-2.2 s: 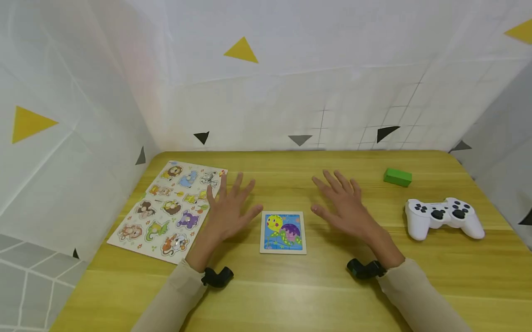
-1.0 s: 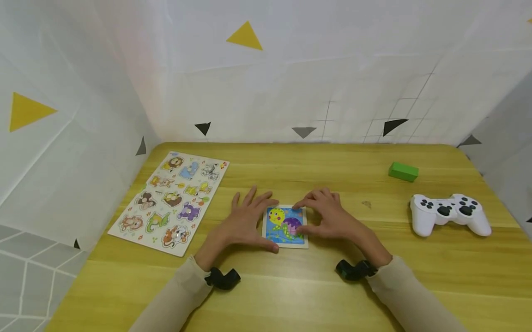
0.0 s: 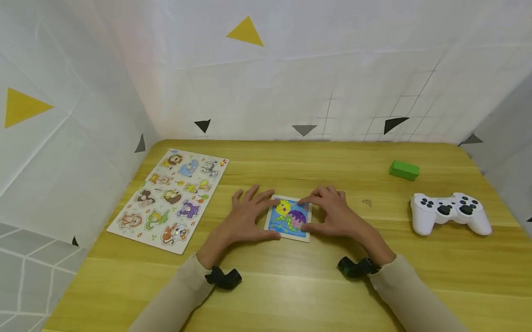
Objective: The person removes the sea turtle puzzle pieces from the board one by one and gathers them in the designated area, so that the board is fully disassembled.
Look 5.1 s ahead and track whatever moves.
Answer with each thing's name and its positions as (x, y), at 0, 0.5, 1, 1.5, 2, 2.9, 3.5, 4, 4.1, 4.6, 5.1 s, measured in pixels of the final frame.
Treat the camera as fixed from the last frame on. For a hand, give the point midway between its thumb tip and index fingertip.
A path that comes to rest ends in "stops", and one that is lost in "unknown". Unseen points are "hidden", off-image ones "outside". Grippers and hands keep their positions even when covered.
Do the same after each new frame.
right hand: (305, 217) (305, 217) (307, 218) (314, 214) (310, 207) (291, 203) stops

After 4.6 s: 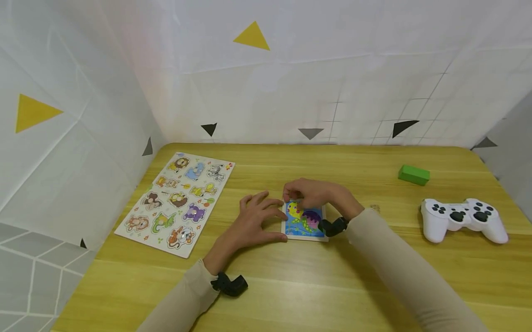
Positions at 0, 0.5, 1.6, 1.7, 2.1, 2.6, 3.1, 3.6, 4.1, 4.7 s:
blue and yellow corner puzzle piece with turtle face: (293, 207) (292, 206) (293, 205) (293, 203) (298, 196) (305, 186) (307, 182) (306, 180) (301, 171) (297, 164)
right hand: (299, 205) (298, 205) (298, 204) (299, 202) (304, 195) (311, 182) (311, 181) (309, 181) (305, 170) (302, 162)

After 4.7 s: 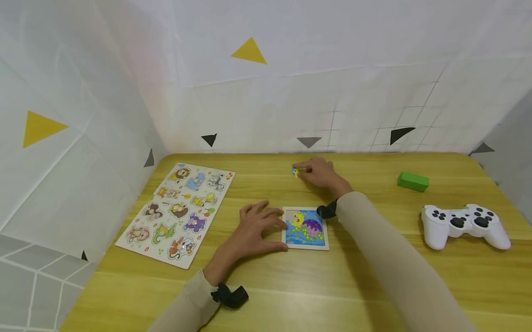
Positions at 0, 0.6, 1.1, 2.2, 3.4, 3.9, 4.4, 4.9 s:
right hand: (301, 170) (302, 163) (314, 180) (309, 216) stops

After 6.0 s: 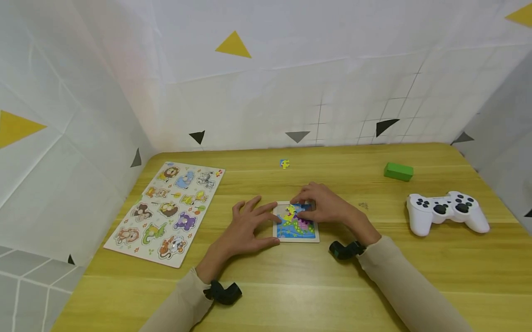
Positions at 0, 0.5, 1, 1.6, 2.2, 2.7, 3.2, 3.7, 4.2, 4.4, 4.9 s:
blue edge puzzle piece with yellow tab: (294, 209) (294, 208) (297, 203) (306, 192) (310, 181) (307, 173) (304, 168) (302, 165) stops
right hand: (300, 210) (300, 210) (302, 205) (311, 194) (317, 183) (313, 175) (311, 168) (309, 164) stops

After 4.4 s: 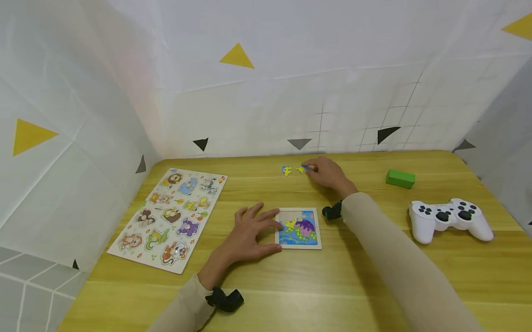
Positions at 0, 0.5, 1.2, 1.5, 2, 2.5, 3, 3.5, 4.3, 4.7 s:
right hand: (310, 168) (310, 166) (315, 172) (314, 186) (314, 211) (314, 222) (313, 222) (313, 222) (312, 222) (313, 216)

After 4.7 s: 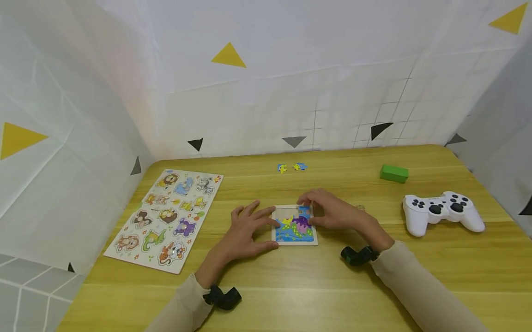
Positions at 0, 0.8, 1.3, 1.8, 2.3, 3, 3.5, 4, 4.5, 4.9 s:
blue corner puzzle piece with purple patch: (304, 211) (305, 211) (305, 210) (305, 209) (309, 205) (318, 194) (321, 184) (321, 176) (319, 169) (318, 167)
right hand: (308, 213) (308, 213) (309, 212) (309, 210) (313, 206) (324, 193) (327, 184) (326, 176) (324, 169) (323, 166)

